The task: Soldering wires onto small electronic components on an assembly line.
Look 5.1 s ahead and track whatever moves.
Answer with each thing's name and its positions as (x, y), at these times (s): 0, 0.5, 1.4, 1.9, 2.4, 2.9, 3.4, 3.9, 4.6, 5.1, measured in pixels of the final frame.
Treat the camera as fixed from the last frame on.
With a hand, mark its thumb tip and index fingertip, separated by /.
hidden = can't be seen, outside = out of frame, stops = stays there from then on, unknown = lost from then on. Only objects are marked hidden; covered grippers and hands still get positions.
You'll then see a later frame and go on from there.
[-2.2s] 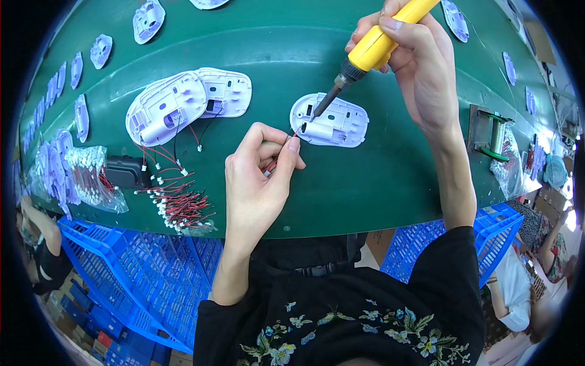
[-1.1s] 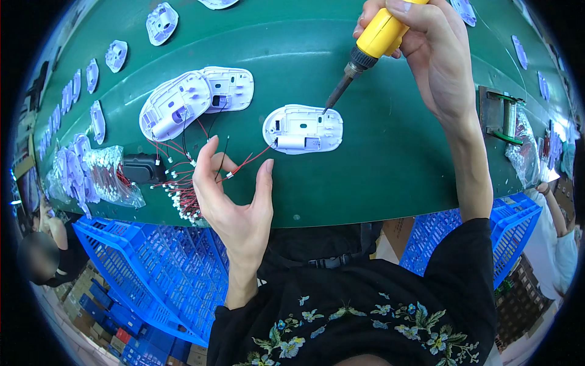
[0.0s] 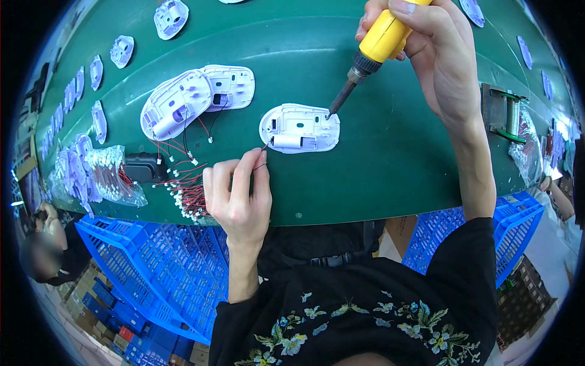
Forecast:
yellow soldering iron: (382, 40) (363, 70) (348, 72) (348, 72) (348, 71) (349, 70) (356, 63) (375, 44) (520, 39) (521, 53)
lilac plastic mouse base: (299, 129) (299, 129) (299, 129) (299, 129) (299, 129) (299, 129) (299, 129) (301, 125) (264, 118) (264, 118)
lilac plastic mouse base: hidden hidden hidden hidden hidden hidden hidden hidden outside (375, 55)
red and black wire with white connector: (261, 157) (290, 165) (294, 165) (294, 164) (295, 165) (295, 165) (295, 165) (285, 161) hidden hidden
left hand: (257, 158)/(256, 151) (299, 162)/(299, 153) (304, 161)/(303, 152) (304, 164)/(304, 151) (305, 163)/(304, 151) (304, 163)/(305, 152) (307, 161)/(306, 153) (293, 157)/(289, 144) outside (357, 69)/(349, 54)
right hand: (387, 4)/outside (363, 35)/(360, 27) (350, 37)/(347, 33) (348, 38)/(347, 32) (349, 37)/(347, 33) (347, 37)/(346, 33) (347, 37)/(352, 25) (372, 16)/(374, 8) unknown

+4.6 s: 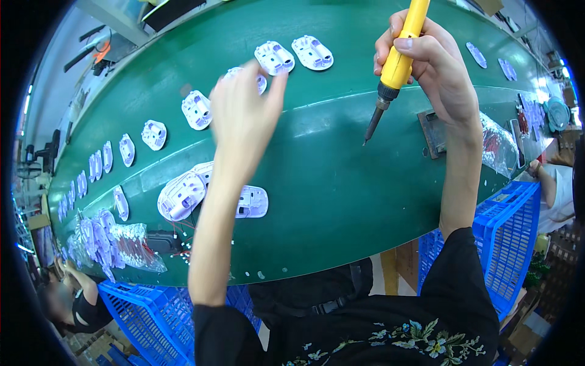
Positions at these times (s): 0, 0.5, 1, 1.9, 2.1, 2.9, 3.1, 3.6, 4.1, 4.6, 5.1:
yellow soldering iron: (397, 68) (388, 87) (313, 131) (291, 142) (291, 141) (291, 142) (291, 142) (307, 122) (329, 122) (326, 137) (322, 138)
lilac plastic mouse base: (274, 59) (308, 138) (300, 186) stops
left hand: (284, 82)/(259, 82) (299, 153)/(292, 143) (285, 219)/(281, 217) (287, 211)/(280, 212) (288, 211)/(281, 212) (287, 210)/(281, 212) (286, 210)/(280, 211) (286, 210)/(281, 211) (285, 211)/(279, 209) (309, 213)/(307, 204) (310, 212)/(309, 204)
right hand: (395, 42)/(389, 34) (378, 52)/(378, 46) (295, 108)/(298, 98) (289, 117)/(285, 115) (288, 117)/(286, 116) unknown

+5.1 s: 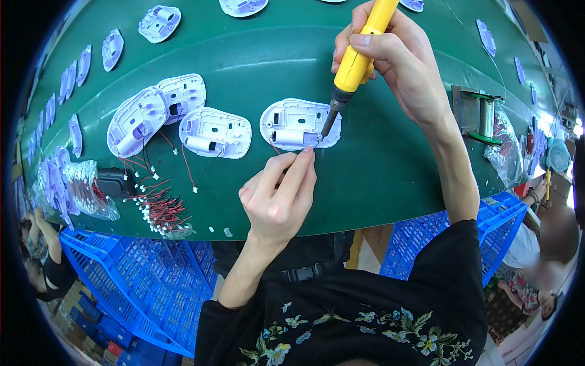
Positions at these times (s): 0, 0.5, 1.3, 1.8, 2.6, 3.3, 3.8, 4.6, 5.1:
yellow soldering iron: (354, 68) (354, 68) (366, 61) (367, 56) (452, 131) (426, 143) (408, 140) stops
lilac plastic mouse base: (301, 124) (301, 124) (301, 124) (301, 124) (279, 137) (289, 164) (297, 192) (278, 216) (249, 216)
thin silver solder wire: hidden hidden hidden hidden (486, 30) (486, 30) (486, 30) (486, 30) outside
right hand: (345, 38)/(346, 31) (349, 33)/(348, 31) (362, 31)/(361, 22) (369, 24)/(366, 15) (437, 111)/(431, 96) (424, 109)/(406, 107) (398, 117)/(393, 115) (407, 94)/(413, 83) (414, 5)/(416, 4)

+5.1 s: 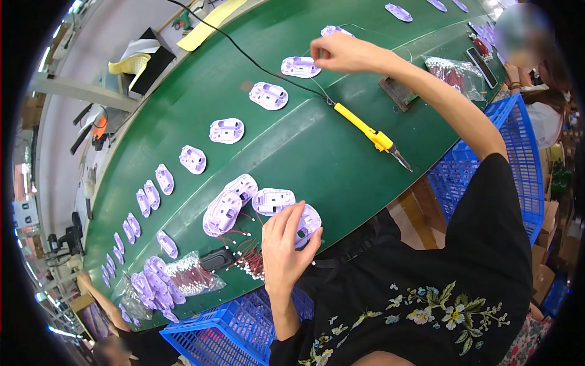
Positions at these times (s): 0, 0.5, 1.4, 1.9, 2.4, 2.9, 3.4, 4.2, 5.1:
lilac plastic mouse base: (273, 201) (273, 201) (273, 201) (273, 201) (281, 208) (291, 215) (185, 328) hidden hidden
lilac plastic mouse base: (306, 224) (285, 135) (296, 187) (276, 218) (275, 203) (289, 211) (184, 325) hidden hidden
thin silver solder wire: (315, 53) (314, 51) (323, 17) (351, 42) (353, 88) (363, 21) (359, 61) stops
left hand: (317, 229)/(302, 203) (293, 147)/(282, 121) (308, 203)/(301, 175) (287, 229)/(278, 205) (284, 219)/(282, 186) (288, 228)/(285, 196) (195, 326)/(172, 314) (230, 232)/(199, 206) (231, 226)/(215, 191)
right hand: (320, 64)/(322, 58) (310, 70)/(316, 50) (330, 22)/(329, 21) (356, 46)/(356, 45) (369, 106)/(364, 93) (350, 63)/(338, 53) (248, 215)/(199, 205) (251, 199)/(216, 192) (249, 198)/(225, 189)

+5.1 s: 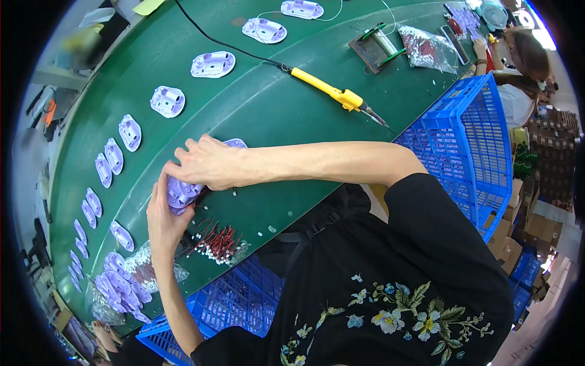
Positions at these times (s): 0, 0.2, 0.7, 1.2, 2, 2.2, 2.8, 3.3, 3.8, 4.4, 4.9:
yellow soldering iron: (341, 95) (341, 95) (341, 95) (341, 95) (341, 95) (341, 95) (341, 95) (341, 95) (341, 95) (347, 96) (345, 71)
stack of lilac mouse bases: (184, 189) (183, 191) (143, 265) (210, 335) hidden hidden hidden hidden hidden hidden hidden
lilac plastic mouse base: hidden hidden hidden hidden hidden hidden hidden hidden hidden (196, 73) (206, 66)
left hand: (186, 206)/(165, 166) (185, 209)/(167, 169) (152, 275)/(120, 257) (216, 343)/(193, 342) (216, 308)/(200, 304) (222, 291)/(212, 284) (217, 304)/(205, 302) (225, 297)/(216, 291) (208, 330)/(202, 331) (184, 141)/(175, 136) (220, 62)/(200, 77)
right hand: (204, 171)/(177, 163) (204, 172)/(176, 166) (147, 248)/(124, 255) (209, 334)/(192, 342) (226, 287)/(215, 280) (262, 238)/(254, 228) (272, 222)/(259, 212) (282, 233)/(266, 224) (338, 171)/(329, 154) (345, 102)/(350, 86) (333, 68)/(333, 68)

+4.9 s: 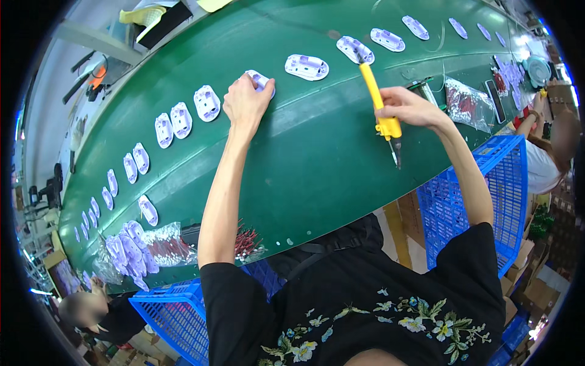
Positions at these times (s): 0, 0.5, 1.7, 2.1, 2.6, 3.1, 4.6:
yellow soldering iron: (385, 117) (342, 100) (266, 132) (271, 128) (270, 124) (264, 129) (264, 140)
lilac plastic mouse base: (260, 83) (275, 138) (266, 176) stops
red and black wire with white connector: hidden hidden (243, 257) (217, 234) (240, 214) (256, 207) (261, 197)
left hand: (273, 81)/(251, 89) (267, 155)/(262, 145) (257, 259)/(254, 253) (218, 236)/(216, 232) (240, 218)/(236, 214) (260, 196)/(257, 197) (262, 194)/(260, 196)
right hand: (374, 113)/(374, 112) (337, 76)/(333, 77) (280, 115)/(254, 96) (277, 123)/(259, 101) (263, 115)/(261, 98) (255, 117)/(255, 110) (258, 124)/(252, 122)

